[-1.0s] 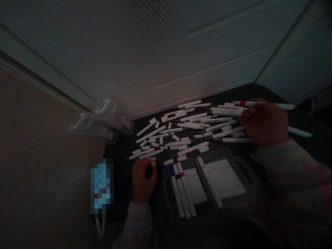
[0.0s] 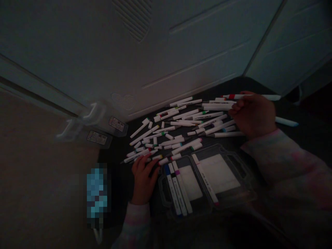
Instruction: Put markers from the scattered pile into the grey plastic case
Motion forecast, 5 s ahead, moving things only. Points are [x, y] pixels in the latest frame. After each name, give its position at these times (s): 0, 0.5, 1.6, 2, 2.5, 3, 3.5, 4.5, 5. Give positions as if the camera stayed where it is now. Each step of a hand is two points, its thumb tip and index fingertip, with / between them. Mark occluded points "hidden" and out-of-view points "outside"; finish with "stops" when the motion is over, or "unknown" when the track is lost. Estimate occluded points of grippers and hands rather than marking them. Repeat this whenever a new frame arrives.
white marker with red band: [251, 97] [249, 97] [249, 97] [249, 98] [250, 98] [250, 97] [247, 99] [243, 101] [244, 102]
white cap with pink end: [163, 161] [163, 161] [151, 164] [153, 164] [158, 163] [135, 147] hidden hidden hidden
left hand: [156, 167]/[158, 160] [158, 166]/[159, 160] [154, 166]/[146, 157] [153, 166]/[146, 158] [158, 167]/[157, 162] [136, 150]/[137, 145] [140, 140]/[143, 138] [144, 147]/[148, 142] [140, 140]/[140, 137]
right hand: [242, 99]/[244, 95] [241, 100]/[243, 95] [242, 100]/[243, 96] [242, 100]/[244, 95] [241, 100]/[243, 95] [240, 100]/[244, 95] [237, 101]/[240, 98] [236, 104]/[238, 100] [236, 105]/[238, 100]

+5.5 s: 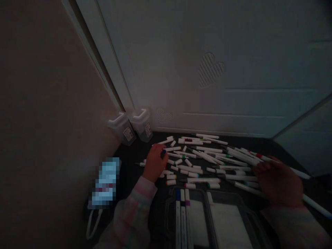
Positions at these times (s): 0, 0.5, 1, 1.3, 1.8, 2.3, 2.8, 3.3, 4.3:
white marker with red band: [279, 165] [279, 164] [279, 164] [278, 164] [276, 162] [276, 163] [274, 163] [274, 163] [271, 162]
white cap with teal end: hidden hidden hidden hidden [170, 161] [170, 160] [164, 154] [165, 155] [168, 158]
left hand: [164, 153]/[166, 149] [164, 155]/[167, 150] [162, 158]/[167, 154] [164, 158]/[169, 155] [167, 161]/[171, 159] [168, 161]/[171, 159] [167, 154]/[169, 151] [167, 155]/[170, 151] [175, 158]/[169, 157]

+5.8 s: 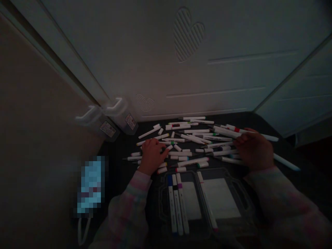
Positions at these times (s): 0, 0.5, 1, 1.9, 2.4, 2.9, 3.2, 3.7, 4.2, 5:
white cap with green end: hidden hidden [157, 144] [163, 147] [168, 147] hidden hidden hidden hidden hidden
left hand: [167, 150]/[165, 148] [164, 149]/[162, 148] [159, 144]/[158, 141] [164, 149]/[166, 145] [165, 149]/[167, 147] [172, 157]/[172, 158] [172, 160]/[173, 158] [174, 157]/[174, 154] [170, 153]/[167, 148] [174, 156]/[175, 153]

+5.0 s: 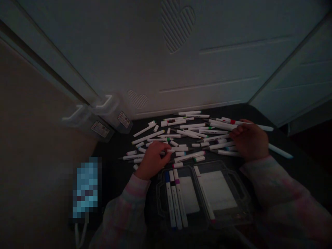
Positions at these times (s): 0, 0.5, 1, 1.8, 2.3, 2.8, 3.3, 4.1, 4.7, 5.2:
white marker with red band: [247, 124] [247, 125] [235, 132] [227, 136] [227, 134] [229, 132] stops
white marker cap: [170, 151] [169, 153] [147, 145] hidden hidden hidden hidden hidden hidden hidden
white cap with grey end: hidden hidden hidden hidden hidden [159, 153] [160, 147] [160, 153] [161, 154] [137, 146]
left hand: [170, 153]/[171, 150] [169, 155]/[171, 154] [151, 142]/[152, 142] [158, 153]/[159, 152] [158, 154]/[158, 153] [159, 155]/[158, 154] [159, 149]/[161, 146] [158, 154]/[161, 153] [158, 154]/[162, 154] [144, 142]/[147, 141]
right hand: [241, 126]/[243, 122] [243, 125]/[243, 123] [235, 124]/[240, 127] [229, 130]/[229, 134] [228, 129]/[229, 133] [229, 127]/[230, 131] stops

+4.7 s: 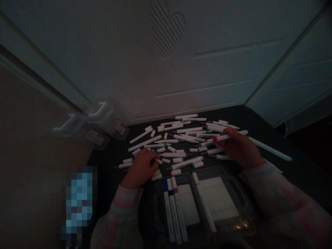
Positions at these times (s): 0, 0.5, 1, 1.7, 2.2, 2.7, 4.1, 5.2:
white marker with red band: [227, 136] [228, 135] [227, 137] [226, 137] [226, 138] [225, 138] [230, 128] [229, 129]
white cap with grey end: [158, 161] [132, 155] [138, 177] [144, 176] [138, 180] [144, 180] [135, 177] [135, 177]
left hand: [155, 161]/[160, 160] [140, 150]/[143, 148] [139, 178]/[140, 172] [142, 181]/[146, 172] [140, 182]/[140, 176] [141, 182]/[146, 177] [177, 156]/[180, 156] [174, 150]/[174, 150]
right hand: [227, 130]/[227, 135] [228, 130]/[228, 134] [227, 131]/[228, 135] [226, 131]/[226, 136] [225, 132]/[227, 135] [225, 132]/[226, 136] [240, 124]/[238, 126] [237, 125]/[236, 127]

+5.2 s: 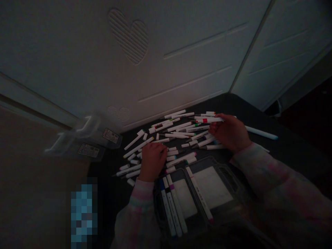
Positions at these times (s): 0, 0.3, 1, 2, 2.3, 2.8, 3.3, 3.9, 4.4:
white marker with red band: [213, 120] [215, 120] [215, 119] [217, 117] [218, 116] [218, 117] [222, 115] [242, 108] [256, 102]
white cap with dark end: hidden hidden hidden [154, 131] [158, 140] [165, 144] [171, 144] [176, 139] [159, 170]
left hand: [166, 150]/[166, 150] [176, 153]/[175, 152] [174, 153]/[174, 150] [157, 136]/[154, 137] [170, 133]/[165, 131] [169, 143]/[169, 140] [174, 147]/[175, 141] [179, 140]/[179, 137] [166, 167]/[168, 161]
right hand: [219, 115]/[219, 117] [220, 115]/[219, 117] [220, 114]/[220, 117] [222, 112]/[221, 115] [223, 113]/[222, 115] [222, 113]/[221, 116] [227, 111]/[225, 113] [249, 105]/[249, 108] [264, 101]/[259, 100]

